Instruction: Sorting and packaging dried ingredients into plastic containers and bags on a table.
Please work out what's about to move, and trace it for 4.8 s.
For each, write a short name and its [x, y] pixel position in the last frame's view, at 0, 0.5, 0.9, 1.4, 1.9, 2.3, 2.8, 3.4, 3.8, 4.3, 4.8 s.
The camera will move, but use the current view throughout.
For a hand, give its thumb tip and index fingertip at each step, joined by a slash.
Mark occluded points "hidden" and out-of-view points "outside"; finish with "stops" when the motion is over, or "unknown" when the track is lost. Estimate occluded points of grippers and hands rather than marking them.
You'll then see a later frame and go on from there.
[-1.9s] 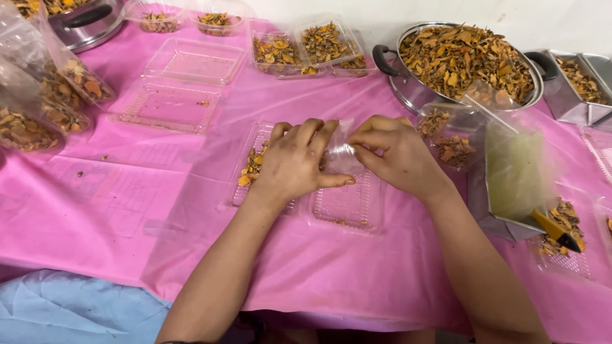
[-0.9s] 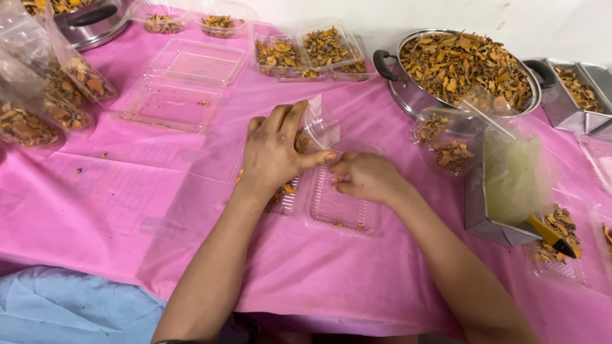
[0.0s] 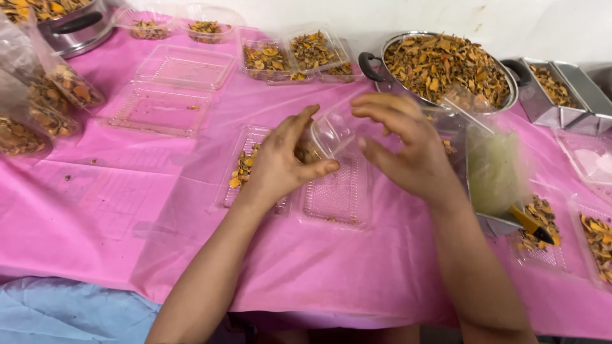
small clear zip bag of dried slices: [323, 140] [334, 235] [373, 137] [387, 135] [403, 132] [417, 138] [391, 125] [382, 102] [384, 102] [399, 94] [431, 115]
left hand: [338, 173]/[316, 108] [336, 185]/[371, 190] [381, 97]/[394, 90] [415, 101]/[425, 83] [409, 93]/[417, 86] [412, 112]/[405, 123] [402, 104]/[383, 53] [341, 108]/[315, 16] [333, 107]/[315, 28] [367, 115]/[379, 74] [327, 98]/[331, 38]
right hand: [357, 141]/[350, 113] [337, 203]/[348, 177] [444, 86]/[438, 84] [438, 105]/[442, 102] [456, 93]/[451, 77] [449, 122]/[444, 98] [409, 103]/[407, 92] [403, 107]/[401, 105] [410, 104]/[404, 104] [441, 84]/[440, 76] [471, 114]/[462, 109]

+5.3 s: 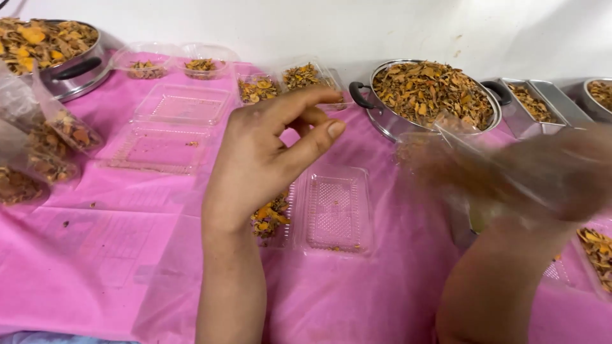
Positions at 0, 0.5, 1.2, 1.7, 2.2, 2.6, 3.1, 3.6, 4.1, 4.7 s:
small clear zip bag of dried slices: [459, 167] [444, 118] [388, 115] [376, 128] stops
clear clamshell container with dried slices: [296, 207] [296, 207] [296, 207] [296, 207] [296, 207] [300, 204] [337, 207] [343, 211] stops
left hand: [341, 127]/[342, 96] [334, 126]/[336, 96] [364, 120]/[370, 107] [350, 141]/[340, 84] [319, 125]/[310, 86] [247, 175]/[234, 166] [273, 192]/[270, 173] [274, 187]/[277, 170] [273, 188]/[275, 169] [278, 184]/[276, 165]
right hand: [452, 115]/[476, 133] [421, 137]/[439, 159] [440, 115]/[439, 109] [394, 133]/[391, 136] [505, 112]/[514, 101] unknown

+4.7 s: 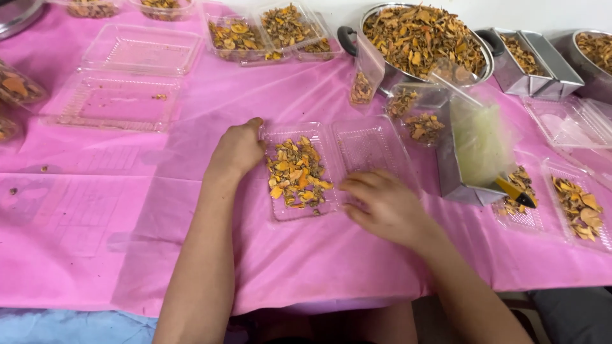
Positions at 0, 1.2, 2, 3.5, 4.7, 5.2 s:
clear clamshell container with dried slices: [335, 166] [331, 168] [332, 168] [315, 169] [287, 158] [287, 158]
yellow and black paintbrush: [510, 190] [510, 190] [510, 190] [510, 190] [500, 187] [540, 191]
long pale yellow dried slice: hidden [311, 155] [280, 130] [267, 118] [258, 135] [238, 106]
left hand: [263, 145]/[260, 125] [305, 158]/[309, 153] [275, 132]/[267, 129] [262, 126]/[252, 124] [247, 135]/[248, 131] [229, 111]/[233, 109]
right hand: [351, 206]/[345, 188] [366, 160]/[363, 149] [432, 214]/[443, 193] [305, 256]/[307, 228] [517, 180]/[515, 183] [568, 187]/[573, 185]

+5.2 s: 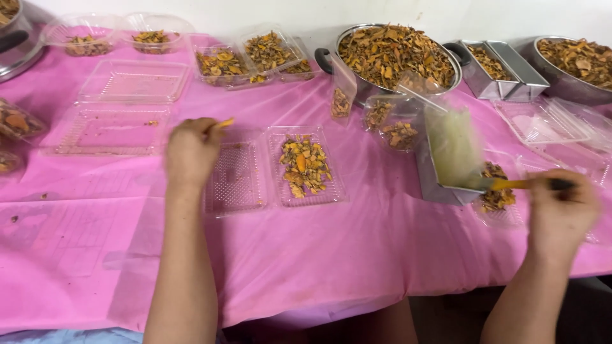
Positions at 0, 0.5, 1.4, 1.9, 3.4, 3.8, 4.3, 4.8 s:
yellow and black paintbrush: [512, 183] [366, 167] [362, 140] [319, 117] [328, 115] [321, 124] [312, 148] [364, 106]
long pale yellow dried slice: [225, 123] [298, 141] [297, 148] [288, 144] [231, 179] stops
brown-orange dried slice: hidden hidden hidden hidden [286, 142] [268, 137] [243, 130] [232, 155]
left hand: [216, 129]/[221, 126] [289, 153]/[293, 141] [292, 158]/[299, 149] [276, 153]/[279, 138] [283, 146]/[286, 146] [261, 138]/[267, 141] [239, 131]/[246, 134] [299, 199]/[293, 191]
right hand: [535, 177]/[538, 174] [445, 174]/[429, 162] [386, 140]/[406, 138] [331, 114]/[340, 102] [327, 115]/[326, 108] [325, 126]/[323, 123] [305, 131]/[308, 132] [364, 86]/[368, 89]

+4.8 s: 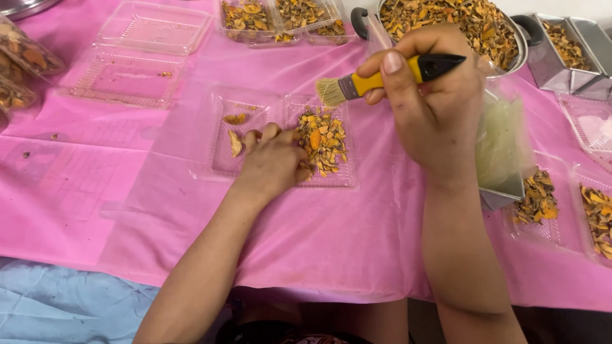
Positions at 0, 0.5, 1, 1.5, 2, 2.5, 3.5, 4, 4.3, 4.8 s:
yellow and black paintbrush: [382, 76] [309, 122] [338, 97] [389, 103] [395, 92] [377, 83] [364, 90] [370, 86] [373, 90] [322, 124]
left hand: [308, 178]/[303, 168] [267, 107]/[270, 93] [264, 100]/[270, 93] [262, 128]/[263, 131] [303, 144]/[311, 141] [304, 120]/[298, 138] [280, 131]/[270, 117] [290, 153]/[306, 148] [300, 155]/[297, 158] [290, 111]/[292, 106]
right hand: [391, 51]/[397, 58] [293, 118]/[303, 115] [344, 97]/[344, 95] [395, 60]/[393, 71] [395, 52]/[399, 60] [389, 63]/[382, 64] [371, 69]/[372, 72] [377, 64]/[381, 70] [381, 65]/[387, 70] [334, 85]/[337, 93]

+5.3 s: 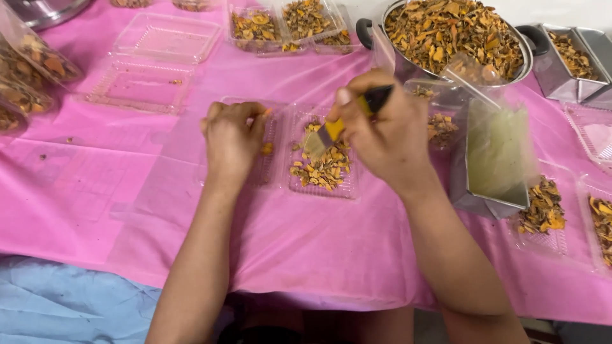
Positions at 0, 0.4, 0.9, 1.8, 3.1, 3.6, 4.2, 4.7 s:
yellow and black paintbrush: [339, 124] [394, 95] [351, 95] [384, 92] [373, 79] [343, 113] [391, 83] [340, 108]
small brown dried slice: hidden hidden hidden hidden [306, 93] [291, 90] hidden hidden
left hand: [264, 119]/[261, 119] [314, 142]/[297, 139] [294, 119]/[299, 110] [319, 160]/[308, 138] [307, 102]/[314, 100] [289, 96]/[294, 87] [315, 147]/[313, 154] [300, 107]/[308, 102]
right hand: [340, 93]/[342, 99] [408, 56]/[407, 69] [361, 84]/[357, 85] [394, 62]/[395, 71] [384, 71]/[373, 71] [346, 87]/[349, 87] [405, 53]/[405, 64] [353, 79]/[350, 85]

